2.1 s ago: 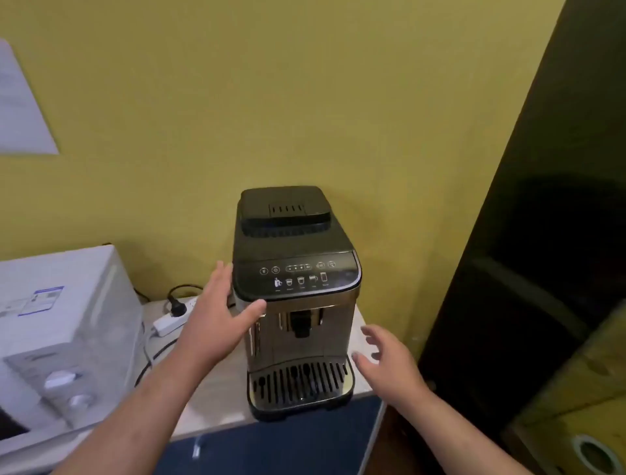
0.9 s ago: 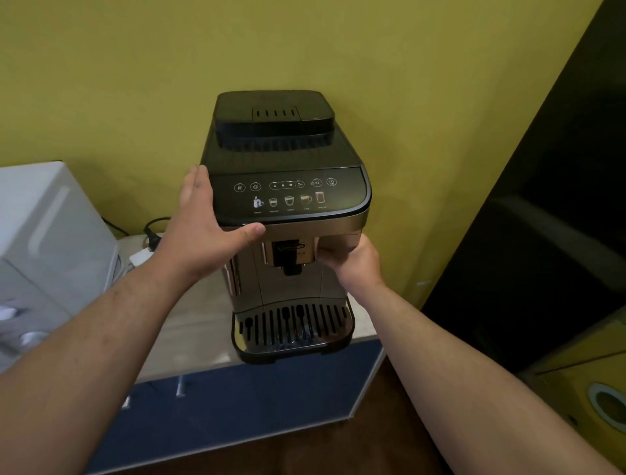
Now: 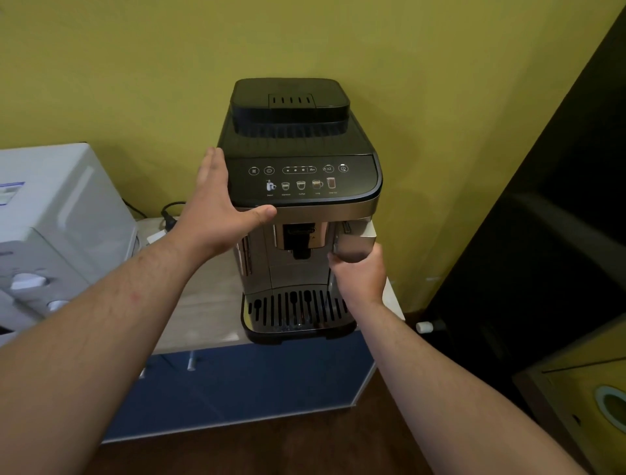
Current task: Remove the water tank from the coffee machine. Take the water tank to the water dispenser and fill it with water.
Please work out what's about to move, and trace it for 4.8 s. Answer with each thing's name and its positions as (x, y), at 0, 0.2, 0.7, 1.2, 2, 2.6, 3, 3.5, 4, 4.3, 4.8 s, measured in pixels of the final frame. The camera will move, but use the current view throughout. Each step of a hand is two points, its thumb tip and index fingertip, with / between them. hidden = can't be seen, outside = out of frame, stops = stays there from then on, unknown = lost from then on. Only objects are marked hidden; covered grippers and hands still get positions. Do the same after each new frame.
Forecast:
clear water tank with silver front: (352, 247) (353, 248) (356, 257) (358, 276) (369, 318) (422, 394) outside outside outside outside (542, 365)
clear plastic tank lid: hidden hidden (356, 227) (359, 238) (367, 268) (417, 329) (454, 387) (472, 384) (467, 415) (432, 392) (407, 325)
left hand: (270, 206)/(216, 143) (270, 206)/(216, 143) (270, 206)/(217, 144) (273, 205)/(220, 145) (271, 205)/(217, 147) (271, 208)/(220, 151) (415, 353)/(391, 382) (503, 419)/(429, 370) (478, 408)/(453, 442) (442, 406)/(423, 400) (418, 331)/(410, 336)
right hand: (327, 251)/(355, 242) (329, 257)/(358, 245) (332, 274)/(361, 261) (336, 299)/(371, 279) (347, 376)/(387, 360) outside outside outside outside outside (527, 473)/(590, 437)

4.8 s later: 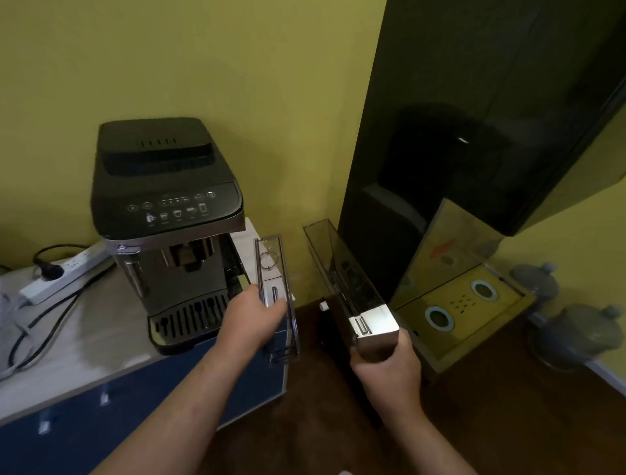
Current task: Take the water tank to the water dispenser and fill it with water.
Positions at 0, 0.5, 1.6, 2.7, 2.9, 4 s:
clear water tank with silver front: (346, 294) (352, 256) (337, 247) (355, 258) (372, 274) (562, 386)
clear plastic tank lid: (276, 296) (289, 289) (265, 268) (271, 280) stops
left hand: (281, 297)/(276, 301) (292, 291)/(284, 291) (263, 274)/(259, 277) (279, 217)/(287, 219) (292, 227)/(298, 230) (462, 323)/(465, 317)
right hand: (348, 356)/(375, 325) (363, 300)/(377, 273) (350, 282)/(362, 259) (394, 281)/(403, 248) (423, 296)/(421, 259) outside

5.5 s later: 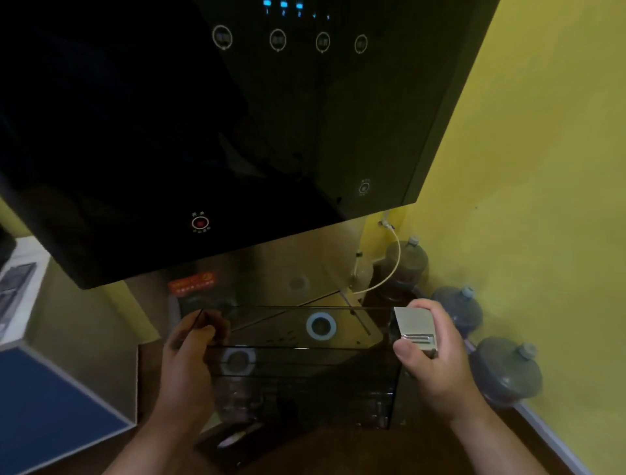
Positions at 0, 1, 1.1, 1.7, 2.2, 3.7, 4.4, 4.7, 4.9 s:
clear water tank with silver front: (311, 364) (389, 282) (383, 282) (358, 267) (356, 261) (360, 256) stops
left hand: (207, 326)/(221, 317) (310, 274)/(298, 272) (308, 275)/(295, 272) (304, 258)/(291, 258) (339, 266)/(334, 255) (298, 248)/(293, 246) (298, 251)/(307, 246) stops
right hand: (395, 344)/(399, 311) (435, 243)/(428, 239) (429, 241)/(425, 239) (399, 223)/(395, 221) (401, 220)/(401, 222) (399, 216)/(396, 216) stops

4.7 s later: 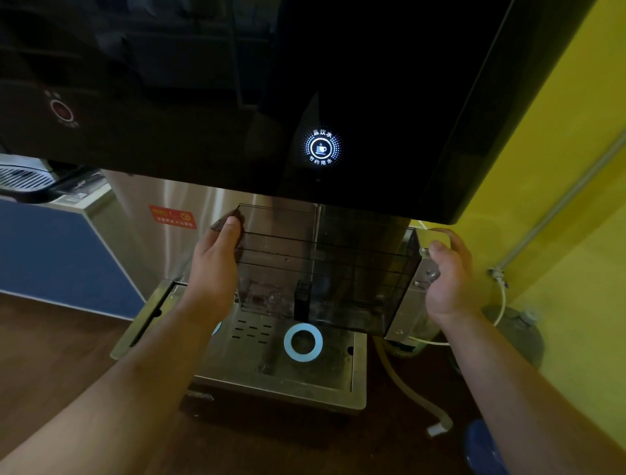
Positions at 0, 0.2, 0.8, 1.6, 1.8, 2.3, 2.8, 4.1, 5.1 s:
left hand: (233, 219)/(248, 219) (232, 218)/(248, 217) (238, 218)/(250, 218) (242, 214)/(253, 212) (243, 212)/(255, 211) (241, 213)/(256, 214) (242, 215)/(256, 217) (243, 211)/(257, 210) (224, 226)/(230, 231)
right hand: (430, 241)/(417, 240) (431, 242)/(417, 240) (438, 242)/(425, 241) (442, 241)/(430, 241) (441, 238)/(431, 239) (443, 239)/(435, 241) (443, 237)/(429, 239) (450, 236)/(434, 225) (443, 232)/(429, 223)

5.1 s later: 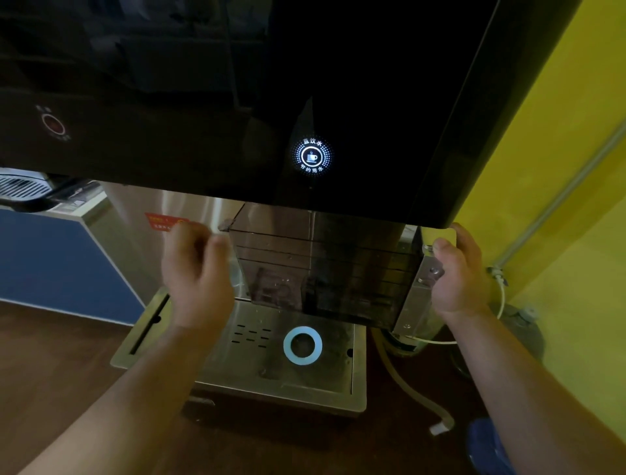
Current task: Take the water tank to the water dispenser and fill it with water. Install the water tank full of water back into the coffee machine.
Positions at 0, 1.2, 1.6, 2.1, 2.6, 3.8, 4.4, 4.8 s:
clear water tank with silver front: (328, 269) (318, 290) (268, 334) (46, 410) outside outside outside outside
left hand: (219, 234)/(224, 239) (210, 255)/(224, 249) (124, 305)/(145, 276) outside outside outside outside outside
right hand: (436, 236)/(423, 227) (427, 254)/(411, 246) (396, 291)/(381, 282) (208, 333)/(200, 323) outside outside outside outside

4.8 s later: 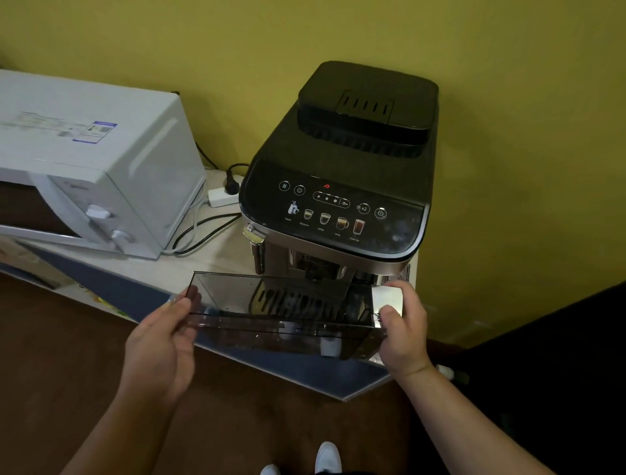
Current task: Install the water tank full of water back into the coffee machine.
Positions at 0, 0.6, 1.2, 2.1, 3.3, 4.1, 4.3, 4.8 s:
clear water tank with silver front: (291, 315) (291, 314) (288, 312) (288, 313) (283, 326) (273, 324) stops
clear plastic tank lid: (390, 308) (390, 308) (390, 308) (426, 312) (285, 311) (262, 299) stops
left hand: (185, 304)/(191, 291) (233, 321)/(210, 268) (229, 320)/(216, 276) (233, 326)/(223, 280) (241, 326)/(222, 284) (241, 331)/(217, 283) (240, 329)/(215, 282) (240, 327)/(220, 282)
right hand: (383, 307)/(376, 287) (379, 293)/(369, 273) (409, 300)/(416, 297) (428, 312)/(431, 322) (325, 331)/(320, 326) (284, 301)/(281, 308) (288, 298)/(285, 305) (281, 296)/(280, 293)

